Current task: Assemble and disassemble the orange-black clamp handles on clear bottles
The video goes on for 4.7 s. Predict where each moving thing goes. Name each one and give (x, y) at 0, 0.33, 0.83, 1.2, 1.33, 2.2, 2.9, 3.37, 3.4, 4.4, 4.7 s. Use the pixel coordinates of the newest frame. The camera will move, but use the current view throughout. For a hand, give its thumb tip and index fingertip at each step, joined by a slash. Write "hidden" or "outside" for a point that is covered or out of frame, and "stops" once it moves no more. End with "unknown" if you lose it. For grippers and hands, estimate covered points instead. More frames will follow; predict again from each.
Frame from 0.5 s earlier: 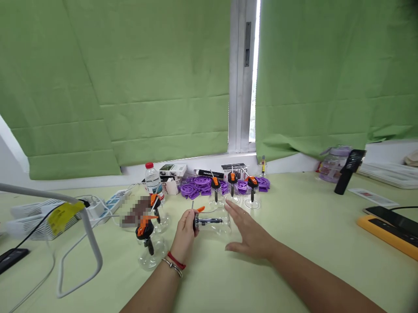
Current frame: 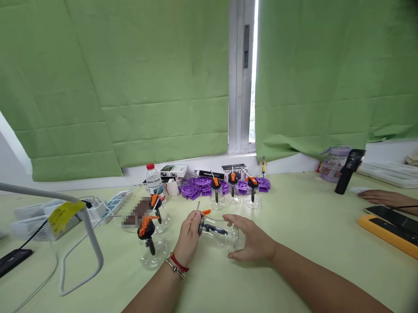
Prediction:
orange-black pump handle: (201, 223) (204, 225) (268, 191) (283, 190) (277, 188) (271, 190) stops
clear plastic bottle: (223, 235) (225, 236) (262, 198) (278, 204) (274, 204) (269, 206) stops
orange-black pump handle: (147, 229) (147, 229) (147, 229) (147, 227) (146, 226) (191, 192) stops
clear plastic bottle: (153, 252) (153, 252) (153, 252) (155, 250) (155, 249) (194, 208) stops
orange-black pump handle: (156, 202) (156, 202) (156, 202) (156, 202) (156, 202) (156, 202) (167, 195) (174, 192) (173, 192) (197, 218) (191, 214)
clear plastic bottle: (161, 220) (161, 220) (161, 220) (161, 220) (161, 220) (161, 220) (172, 212) (178, 208) (177, 207) (198, 257) (191, 245)
left hand: (200, 213)/(206, 220) (204, 217)/(209, 217) (201, 223)/(197, 207) (166, 213)/(152, 203) (164, 220)/(141, 211) (198, 207)/(189, 195) (175, 211)/(164, 200) (183, 205)/(174, 198) (182, 205)/(174, 199) (194, 243)/(202, 223) (191, 219)/(198, 223)
right hand: (233, 257)/(223, 217) (232, 258)/(223, 218) (254, 202)/(264, 186) (273, 207)/(276, 199) (272, 210)/(273, 201) (266, 213)/(267, 200) (262, 214)/(272, 191) unknown

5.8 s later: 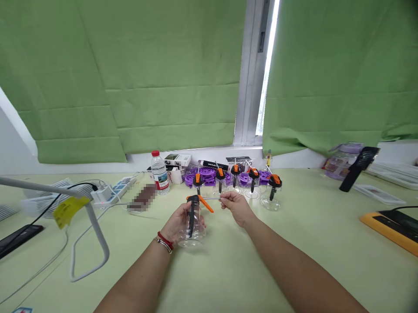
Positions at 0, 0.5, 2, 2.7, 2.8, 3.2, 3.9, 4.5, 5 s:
orange-black pump handle: (193, 202) (193, 204) (188, 204) (180, 204) (180, 203) (178, 203) (186, 207) (187, 211) (183, 213)
clear plastic bottle: (191, 230) (187, 226) (202, 234) (202, 209) (202, 208) (200, 210) (209, 219) (210, 221) (310, 202)
left hand: (192, 203)/(201, 210) (190, 200)/(200, 208) (190, 211)/(195, 201) (179, 194)/(182, 206) (176, 194)/(180, 206) (176, 194)/(181, 207) (184, 196)/(185, 210) (189, 197)/(190, 208) (188, 202)/(185, 211)
right hand: (221, 199)/(222, 198) (223, 196)/(221, 195) (215, 201)/(213, 211) (205, 222)/(206, 195) (207, 226)/(205, 196) (202, 231)/(197, 205) (210, 204)/(206, 203) (208, 231)/(207, 205) (303, 206)/(317, 200)

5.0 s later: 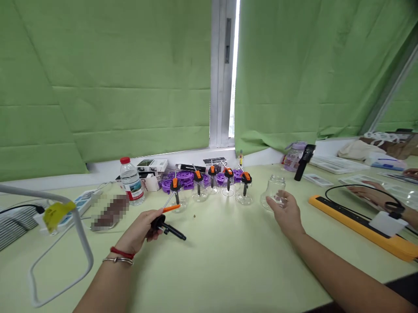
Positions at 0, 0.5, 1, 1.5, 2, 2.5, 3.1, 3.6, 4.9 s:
orange-black pump handle: (175, 185) (175, 185) (175, 187) (160, 212) (170, 218) (167, 219) (165, 220) (163, 219) (155, 214)
clear plastic bottle: (178, 202) (178, 202) (174, 204) (178, 236) (172, 251) (170, 248) (166, 248) (159, 244) (178, 215)
orange-black pump handle: (160, 223) (148, 239) (154, 243) stops
clear plastic bottle: (274, 194) (265, 197) (255, 194) stops
left hand: (165, 210)/(163, 221) (154, 224)/(149, 230) (155, 215)/(155, 210) (165, 207)/(162, 202) (172, 208)/(173, 212) (170, 208)/(170, 213) (169, 208)/(170, 215) (165, 207)/(166, 218) (151, 202)/(154, 213)
right hand: (269, 198)/(279, 191) (259, 196)/(278, 184) (170, 200)/(177, 186) (185, 197)/(184, 208) (194, 195)/(196, 207) (195, 197)/(196, 205) (193, 203)/(195, 202) (196, 205)/(196, 200) (186, 215)/(184, 203)

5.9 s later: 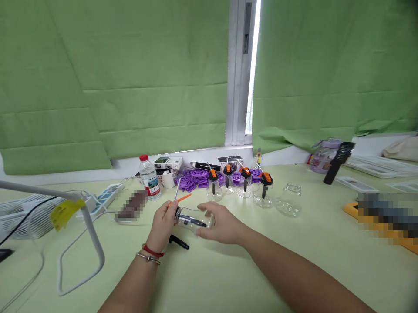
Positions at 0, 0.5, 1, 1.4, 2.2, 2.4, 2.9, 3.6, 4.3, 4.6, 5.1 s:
orange-black pump handle: (178, 215) (176, 215) (177, 221) (178, 225) (172, 222) (175, 223) (182, 223) hidden hidden hidden hidden
clear plastic bottle: (200, 222) (201, 218) (216, 216) (298, 226) (296, 206) stops
orange-black pump handle: (213, 176) (213, 176) (213, 176) (213, 176) (213, 176) (212, 175) (212, 171) (186, 216) stops
clear plastic bottle: (214, 191) (214, 191) (214, 191) (214, 191) (214, 191) (212, 192) (214, 187) (191, 260) (189, 261) stops
right hand: (197, 228)/(195, 211) (201, 227)/(202, 199) (227, 226)/(215, 218) (291, 231)/(302, 218) (225, 196)/(225, 175) (210, 184)/(211, 169) (211, 182)/(212, 167) (220, 192)/(218, 205) (213, 204)/(214, 209) stops

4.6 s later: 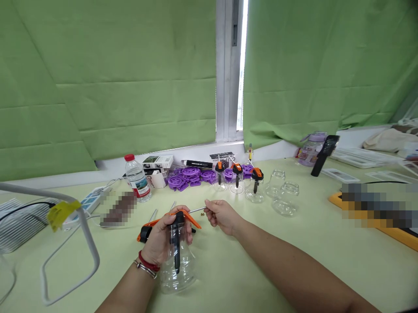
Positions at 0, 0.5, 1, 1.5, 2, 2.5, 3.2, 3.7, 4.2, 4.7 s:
orange-black pump handle: (178, 220) (177, 218) (178, 220) (177, 220) (168, 212) (159, 212) (168, 219) (164, 216) (165, 221) (163, 217)
clear plastic bottle: (178, 267) (177, 264) (177, 263) (176, 263) (180, 244) (182, 233) (194, 219) (189, 214) (189, 222) (234, 223)
left hand: (177, 215)/(187, 211) (176, 214)/(188, 210) (176, 214)/(187, 211) (176, 214)/(186, 211) (166, 207)/(176, 205) (160, 206)/(166, 205) (169, 202)/(172, 213) (162, 200)/(168, 213) (167, 201)/(171, 215) (165, 204)/(164, 216)
right hand: (205, 199)/(206, 210) (205, 200)/(207, 208) (205, 200)/(207, 209) (205, 202)/(208, 208) (204, 219)/(201, 222) (197, 214)/(192, 231) (197, 238)/(190, 209) (199, 223)/(196, 196) (198, 241)/(183, 253) (247, 241)/(242, 227)

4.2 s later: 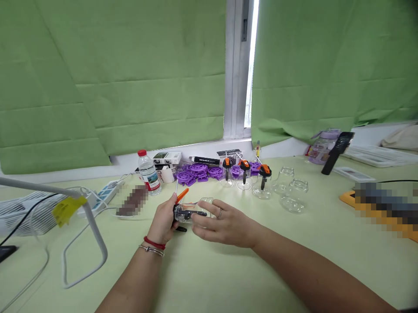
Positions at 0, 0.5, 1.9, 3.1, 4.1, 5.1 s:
orange-black pump handle: (265, 171) (265, 171) (265, 171) (203, 212) (189, 211) (186, 208)
clear plastic bottle: (263, 188) (263, 188) (263, 188) (206, 244) (194, 249) (192, 242)
clear plastic bottle: (200, 213) (242, 217) (285, 182) (299, 186) stops
left hand: (178, 193)/(182, 206) (176, 197)/(175, 207) (174, 203)/(168, 211) (217, 234)/(202, 193) (191, 206)/(200, 200) (184, 200)/(194, 202)
right hand: (209, 230)/(195, 239) (255, 233)/(250, 220) (268, 184)/(280, 166) (199, 212)/(204, 214) (213, 187)/(216, 196) (215, 200)/(215, 200)

